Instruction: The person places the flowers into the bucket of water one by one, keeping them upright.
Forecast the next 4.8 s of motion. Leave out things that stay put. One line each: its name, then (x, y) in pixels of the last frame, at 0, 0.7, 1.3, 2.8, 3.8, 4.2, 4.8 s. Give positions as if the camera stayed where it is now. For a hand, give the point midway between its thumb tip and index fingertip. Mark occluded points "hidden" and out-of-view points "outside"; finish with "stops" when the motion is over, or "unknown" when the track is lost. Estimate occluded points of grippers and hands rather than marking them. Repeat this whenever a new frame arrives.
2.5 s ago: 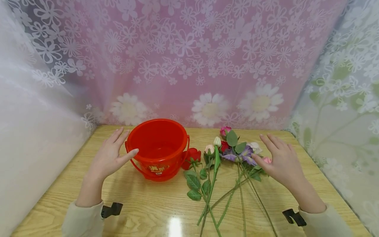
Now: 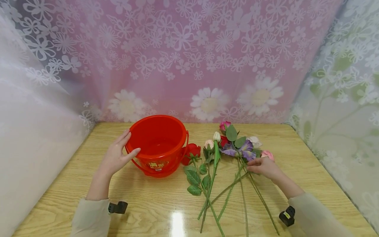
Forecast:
magenta rose: (240, 159) (240, 158) (240, 158) (243, 144) (233, 118) (227, 113) (222, 96)
right hand: (250, 166) (249, 166) (249, 166) (250, 155) (237, 137) (230, 131) (222, 114)

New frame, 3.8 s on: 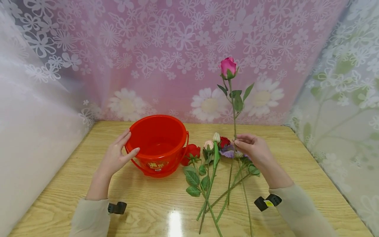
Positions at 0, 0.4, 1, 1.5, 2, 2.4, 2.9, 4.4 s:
magenta rose: (235, 120) (229, 115) (224, 98) (223, 84) (221, 73) (210, 73) (192, 85) (173, 107)
right hand: (238, 139) (231, 133) (223, 116) (220, 100) (212, 93) (202, 93) (187, 107) (174, 126)

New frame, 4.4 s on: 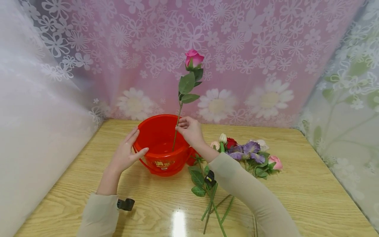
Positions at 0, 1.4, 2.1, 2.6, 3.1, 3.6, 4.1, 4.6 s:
magenta rose: (181, 107) (188, 109) stops
right hand: (180, 125) (194, 128) (212, 137) (224, 143) (240, 152) (253, 162) (253, 172) (255, 184)

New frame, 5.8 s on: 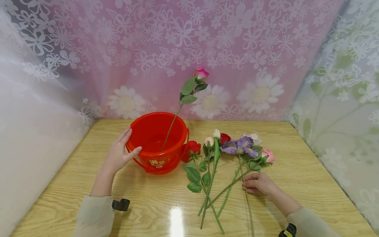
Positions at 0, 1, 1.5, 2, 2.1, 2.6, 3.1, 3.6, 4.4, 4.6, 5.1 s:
purple iris: (242, 170) (244, 159) (240, 145) (231, 138) (228, 136) (218, 126) (214, 112) (221, 95) (226, 74) (219, 77) (198, 92)
right hand: (246, 181) (248, 171) (242, 161) (234, 155) (231, 154) (220, 147) (212, 134) (214, 119) (206, 99) (202, 101) (189, 114)

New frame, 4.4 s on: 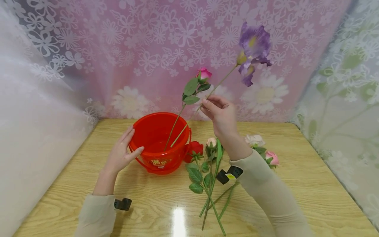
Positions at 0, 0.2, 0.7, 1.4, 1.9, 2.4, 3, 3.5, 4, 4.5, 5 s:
purple iris: (229, 74) (222, 78) (200, 93) (176, 104) (167, 105) (166, 107) (157, 111) stops
right hand: (208, 99) (204, 102) (191, 114) (179, 126) (175, 129) (174, 131) (174, 132) (182, 135) (196, 139) (211, 142) (223, 150)

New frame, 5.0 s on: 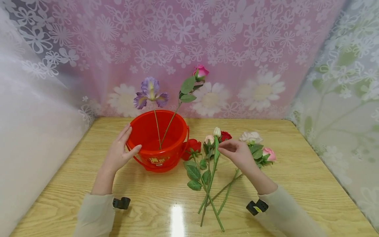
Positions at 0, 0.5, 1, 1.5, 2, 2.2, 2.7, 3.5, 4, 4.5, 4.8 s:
light pink rose: (245, 172) (245, 172) (245, 172) (245, 172) (245, 172) (245, 172) (248, 167) (248, 167) (249, 164) (251, 155) (252, 150)
right hand: (221, 148) (231, 158) (239, 171) (247, 175) (247, 177) (247, 176) (244, 175) (244, 175) (248, 170) (250, 162) (250, 158)

